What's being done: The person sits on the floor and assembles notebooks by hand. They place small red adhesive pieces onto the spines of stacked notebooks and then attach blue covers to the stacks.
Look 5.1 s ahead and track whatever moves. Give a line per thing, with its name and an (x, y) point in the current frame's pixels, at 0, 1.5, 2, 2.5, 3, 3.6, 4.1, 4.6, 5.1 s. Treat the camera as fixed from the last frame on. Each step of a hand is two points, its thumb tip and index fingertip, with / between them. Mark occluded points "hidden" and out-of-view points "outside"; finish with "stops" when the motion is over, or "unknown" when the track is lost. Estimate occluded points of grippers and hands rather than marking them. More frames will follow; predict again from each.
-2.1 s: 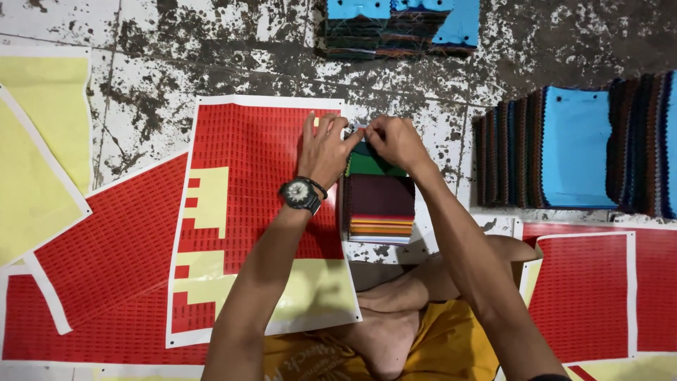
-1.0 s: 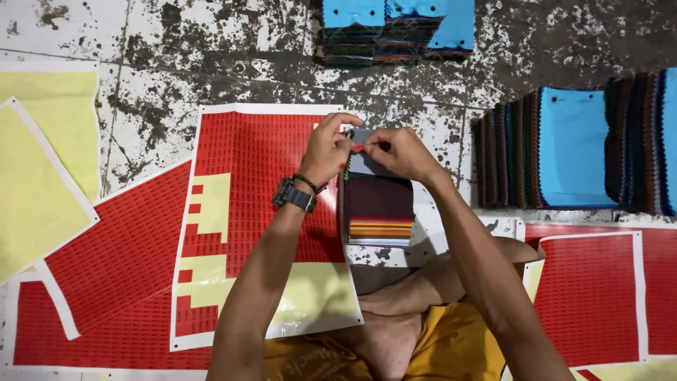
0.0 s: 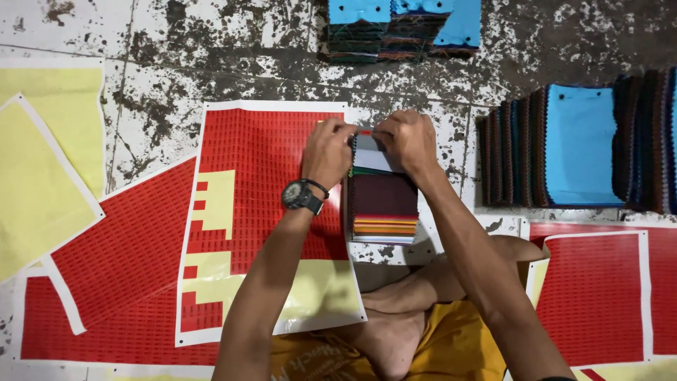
small red sticker: hidden hidden (339, 161) (362, 151) (370, 134) hidden hidden hidden hidden
left hand: (342, 143)/(357, 135) (350, 145)/(361, 141) (337, 143)/(350, 130) (368, 114)/(368, 115) (339, 126)/(344, 119) (351, 143)/(364, 137) (336, 119)/(340, 105) (371, 98)/(384, 97) (370, 104)/(380, 105)
right hand: (377, 133)/(378, 133) (374, 141)/(372, 141) (379, 131)/(384, 137) (369, 152)/(366, 148) (378, 138)/(376, 142) (384, 138)/(381, 122) (386, 154)/(387, 153) (371, 150)/(366, 149) (371, 153)/(368, 155)

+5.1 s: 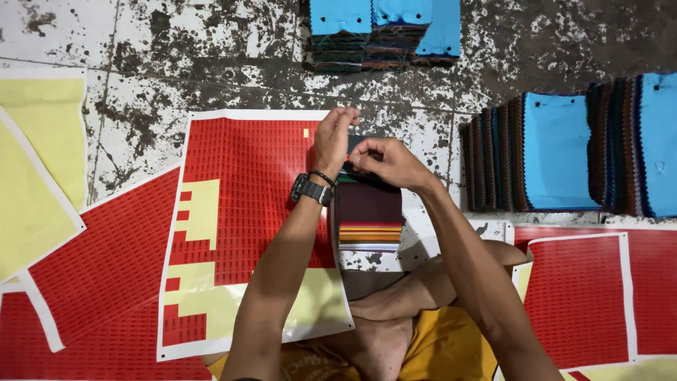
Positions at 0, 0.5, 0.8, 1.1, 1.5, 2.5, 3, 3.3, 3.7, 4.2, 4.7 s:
multicolored fabric swatch book: (369, 197) (369, 197) (370, 197) (370, 196) (368, 197) (368, 198) (353, 212) (346, 214) stops
partly peeled red sticker sheet: (256, 233) (256, 233) (256, 233) (256, 233) (256, 233) (256, 233) (256, 233) (256, 233) (256, 233) (251, 254) (246, 262)
small red sticker: (348, 158) (350, 141) (352, 141) (350, 141) (348, 141) hidden hidden hidden hidden hidden hidden
left hand: (350, 112)/(360, 114) (327, 144)/(334, 140) (336, 149)/(346, 146) (336, 154)/(350, 146) (329, 152)/(341, 138) (350, 176)/(355, 170) (294, 191)/(315, 185) (213, 281)/(213, 265) (223, 319)/(212, 301) (225, 345)/(191, 322) (232, 338)/(212, 326)
right hand: (353, 161)/(349, 162) (358, 148)/(355, 148) (359, 146)/(357, 145) (374, 146)/(371, 132) (371, 138)/(376, 145) (380, 180)/(374, 178) (369, 177)/(353, 171) (279, 252)/(269, 246) (242, 314)/(243, 284) (233, 321)/(239, 293) (236, 320)/(237, 315)

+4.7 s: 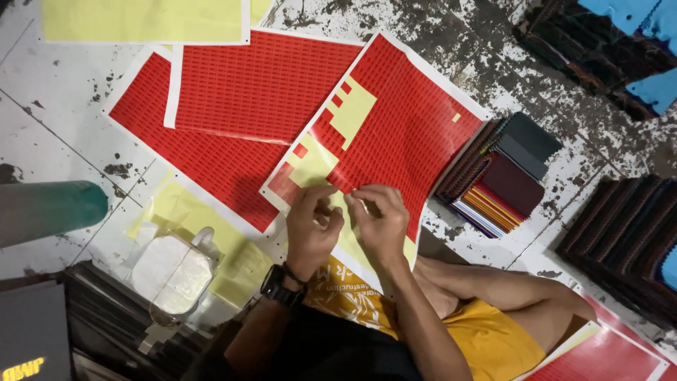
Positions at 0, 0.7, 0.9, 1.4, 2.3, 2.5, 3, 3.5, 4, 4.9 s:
left hand: (338, 208)/(336, 186) (339, 202)/(339, 195) (340, 204)/(340, 196) (340, 205)/(341, 198) (344, 206)/(339, 191) (352, 202)/(345, 182) (347, 195)/(343, 192) (337, 193)/(334, 190) (342, 200)/(333, 185) (340, 202)/(314, 173)
right hand: (347, 197)/(354, 193) (377, 198)/(379, 172) (384, 200)/(386, 181) (407, 169)/(425, 157) (422, 174)/(405, 145) (394, 190)/(375, 160) (376, 214)/(371, 168) (343, 195)/(356, 177) (346, 215)/(348, 195) (347, 200)/(346, 201)

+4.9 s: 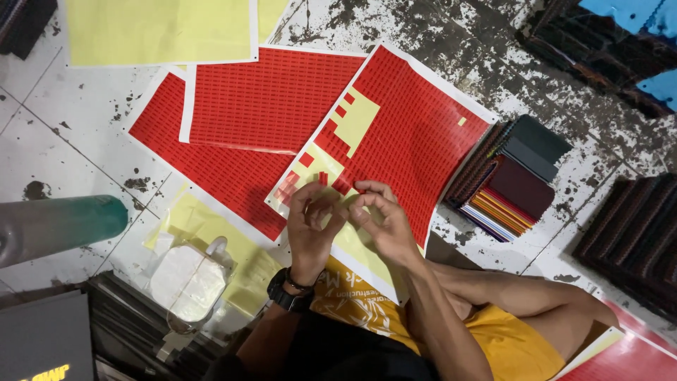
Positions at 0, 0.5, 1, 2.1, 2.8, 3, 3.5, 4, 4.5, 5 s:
small red sticker: hidden (328, 200) hidden (324, 226) (293, 225) (316, 216) hidden hidden hidden hidden
small red sticker: hidden hidden hidden hidden hidden hidden (535, 181) (561, 172) (530, 126) (518, 128)
small red sticker: hidden hidden hidden hidden hidden hidden (562, 161) (574, 144) hidden hidden
left hand: (347, 212)/(321, 184) (332, 211)/(307, 186) (344, 208)/(314, 178) (295, 187)/(279, 170) (296, 213)/(263, 167) (289, 179)/(286, 154) (546, 159)/(547, 177) (567, 142)/(548, 167) (501, 128)/(510, 128) (501, 124)/(510, 126)
right hand: (354, 209)/(353, 210) (341, 197)/(350, 189) (351, 216)/(348, 199) (334, 206)/(345, 180) (324, 211)/(332, 202) (322, 231)/(328, 224) (536, 192)/(543, 185) (570, 181)/(567, 179) (538, 131)/(532, 130) (524, 135)/(520, 134)

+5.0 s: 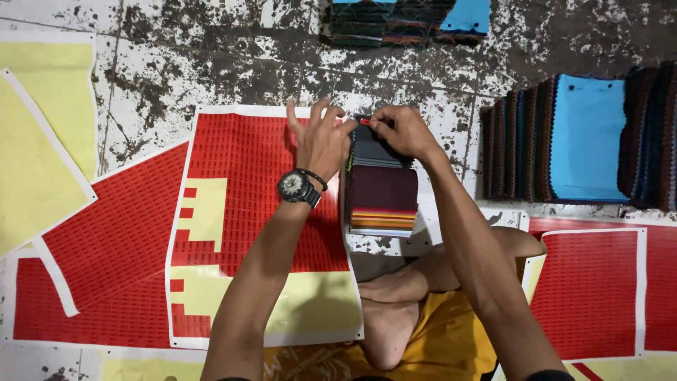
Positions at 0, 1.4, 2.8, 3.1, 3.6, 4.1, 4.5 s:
left hand: (342, 132)/(352, 129) (348, 139)/(357, 105) (339, 125)/(363, 102) (340, 128)/(358, 101) (345, 131)/(363, 109) (346, 137)/(358, 132) (338, 133)/(354, 122)

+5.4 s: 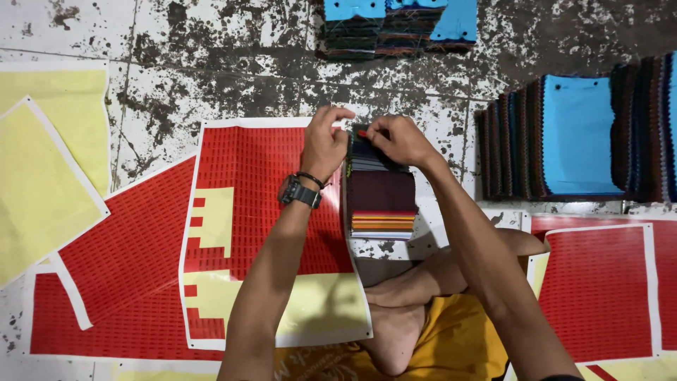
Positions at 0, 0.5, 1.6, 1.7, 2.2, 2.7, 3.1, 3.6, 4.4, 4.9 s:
left hand: (337, 133)/(355, 117) (343, 145)/(358, 136) (333, 108)/(338, 99) (331, 114)/(336, 105) (346, 144)/(358, 138) (331, 141)/(345, 128) (352, 112)/(359, 104) (332, 108)/(335, 97) (348, 145)/(361, 137) (344, 147)/(362, 136)
right hand: (368, 134)/(366, 137) (368, 143)/(371, 139) (368, 145)/(365, 145) (371, 133)/(368, 134) (366, 137)/(368, 136) (377, 126)/(379, 133) (370, 153)/(365, 144) (375, 136)/(371, 138) (384, 136)/(383, 120) (385, 130)/(389, 136)

